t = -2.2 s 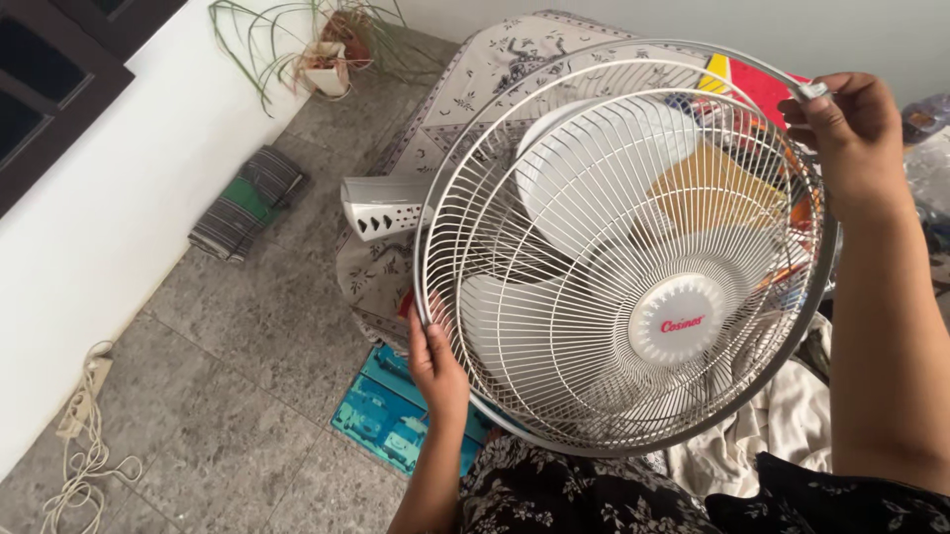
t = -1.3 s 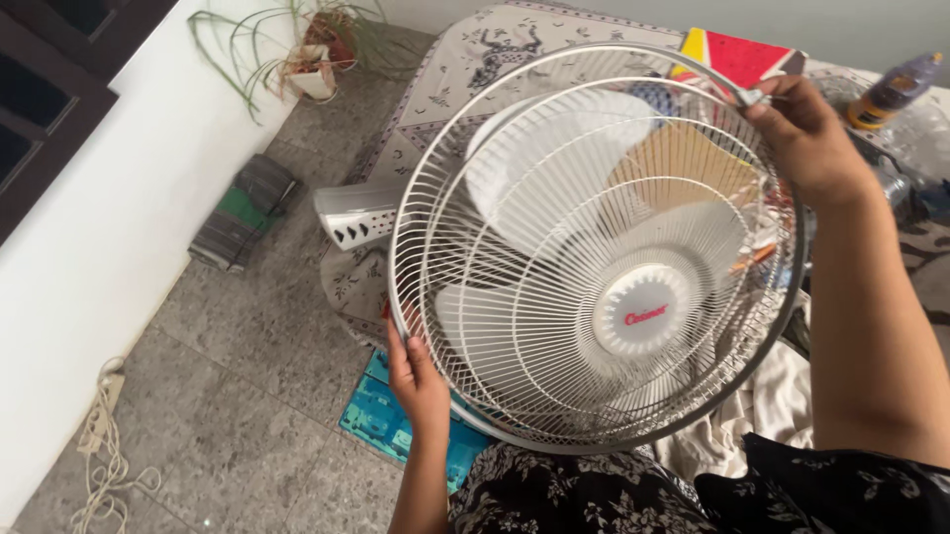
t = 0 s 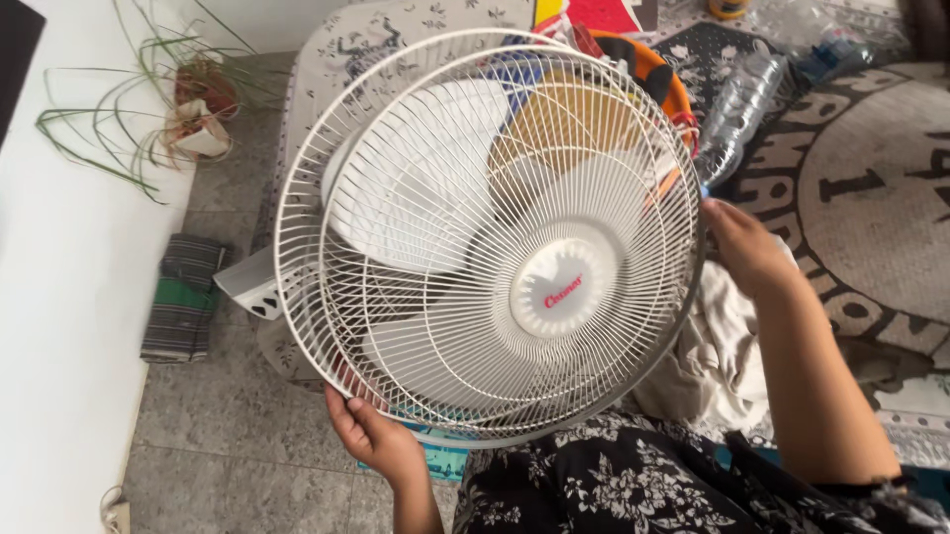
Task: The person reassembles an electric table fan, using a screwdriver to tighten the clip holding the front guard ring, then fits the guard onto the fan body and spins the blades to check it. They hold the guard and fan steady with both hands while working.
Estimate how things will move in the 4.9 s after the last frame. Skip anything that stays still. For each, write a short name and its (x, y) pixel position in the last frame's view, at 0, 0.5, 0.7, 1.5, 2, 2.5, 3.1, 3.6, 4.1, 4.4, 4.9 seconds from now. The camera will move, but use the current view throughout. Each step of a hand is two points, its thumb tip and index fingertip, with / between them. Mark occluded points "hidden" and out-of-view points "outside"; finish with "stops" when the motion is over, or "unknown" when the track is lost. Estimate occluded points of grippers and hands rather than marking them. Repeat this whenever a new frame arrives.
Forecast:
white table fan with wire guard: (497, 245) (480, 235) (473, 238) (477, 251) (454, 219) (455, 213) (456, 213) (457, 209) (455, 206) (458, 211) (466, 217)
left hand: (353, 402)/(328, 382) (351, 411)/(325, 390) (347, 413)/(324, 390) (352, 416)/(334, 389) (295, 366)/(279, 341) (293, 355)/(275, 326) (298, 359)/(277, 331) (290, 353)/(272, 326) (299, 354)/(277, 340) (320, 371)/(310, 361) (322, 384)/(320, 359)
right hand: (708, 204)/(688, 208) (694, 207)/(673, 206) (682, 195)/(659, 201) (684, 211)/(659, 209) (667, 155)/(643, 160) (671, 154)/(653, 162) (673, 154)/(657, 172) (673, 146)/(658, 166) (669, 128)/(654, 149) (665, 137)/(646, 146) (669, 189)/(662, 166)

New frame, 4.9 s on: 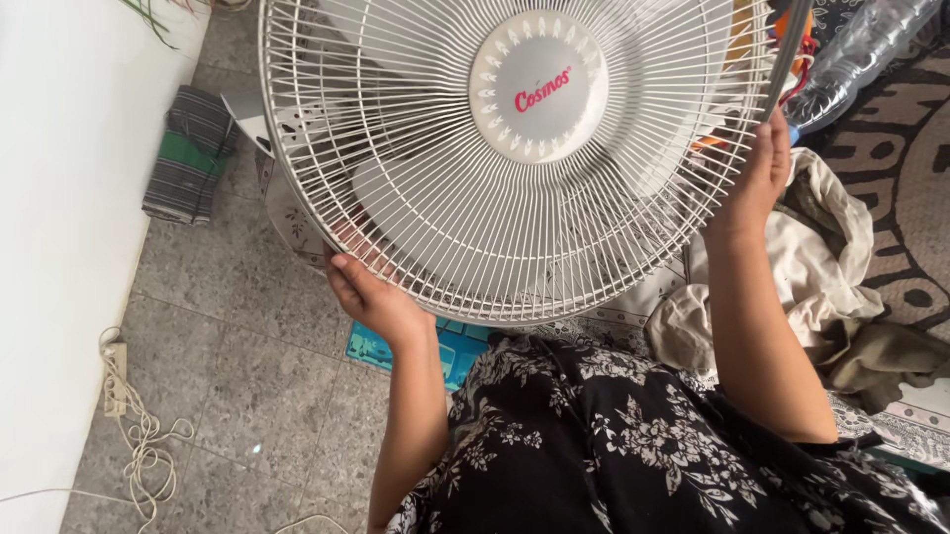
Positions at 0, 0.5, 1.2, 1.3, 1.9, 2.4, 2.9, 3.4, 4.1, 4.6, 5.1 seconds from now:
white table fan with wire guard: (525, 107) (526, 98) (525, 70) (526, 57) (529, 53) (535, 64) (536, 65) (521, 50) (526, 44) (526, 34) (531, 37)
left hand: (335, 261)/(334, 236) (330, 246)/(334, 216) (325, 221)/(321, 194) (330, 216)/(320, 192) (345, 207)/(322, 181) (350, 210)/(328, 184) (347, 214)/(324, 187) (335, 194)/(317, 171) (333, 180)/(319, 158) (324, 157)/(312, 141) (331, 165)/(310, 143)
right hand: (766, 124)/(765, 94) (773, 112)/(768, 86) (771, 83)/(759, 60) (770, 74)/(758, 53) (778, 52)/(752, 41) (779, 63)/(752, 49) (778, 62)/(751, 48) (778, 26)/(745, 11) (770, 6)/(741, 6) (773, 2)/outside (778, 1)/outside

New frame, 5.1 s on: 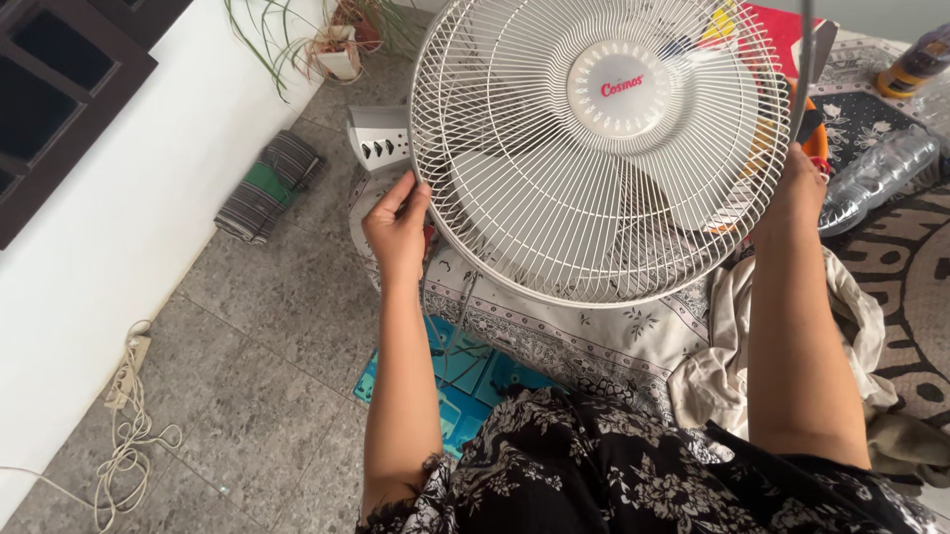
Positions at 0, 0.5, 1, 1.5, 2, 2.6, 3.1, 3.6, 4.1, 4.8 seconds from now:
left hand: (425, 186)/(413, 167) (424, 183)/(415, 170) (422, 183)/(415, 172) (419, 185)/(410, 173) (411, 171)/(409, 153) (411, 180)/(404, 155) (406, 174)/(400, 152) stops

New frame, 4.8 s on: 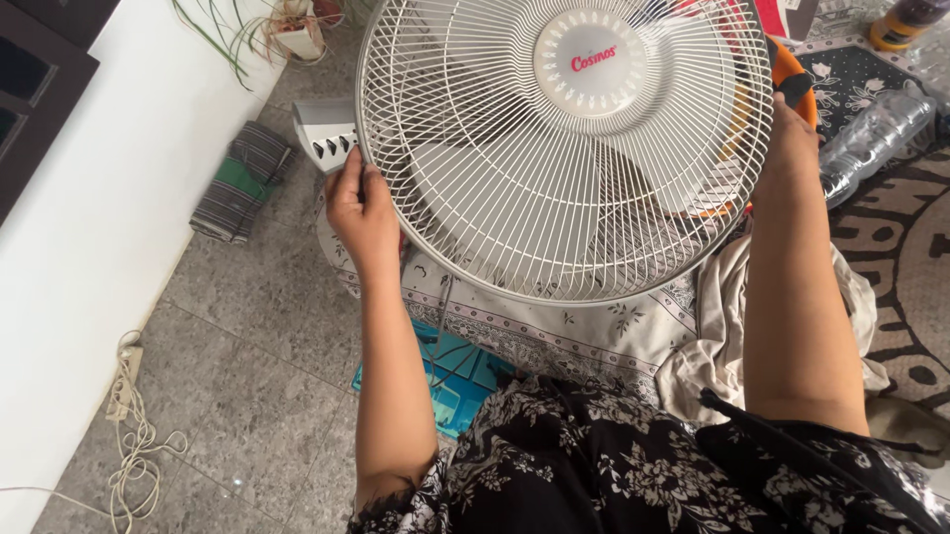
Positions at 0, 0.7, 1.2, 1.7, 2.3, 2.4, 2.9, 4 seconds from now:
white table fan with wire guard: (567, 110) (572, 108) (571, 114) (568, 120) (567, 120) (566, 121) (566, 123) (587, 213)
left hand: (370, 169)/(360, 146) (375, 164)/(364, 139) (374, 163)/(366, 141) (367, 169)/(363, 149) (365, 161)/(359, 143) (366, 155)/(363, 139) (366, 164)/(365, 141) (392, 284)/(383, 262)
right hand: (783, 76)/(760, 72) (782, 91)/(753, 82) (776, 98)/(751, 90) (778, 100)/(755, 98) (763, 93)/(746, 87) (760, 94)/(748, 89) (769, 98)/(751, 84) (769, 256)/(763, 241)

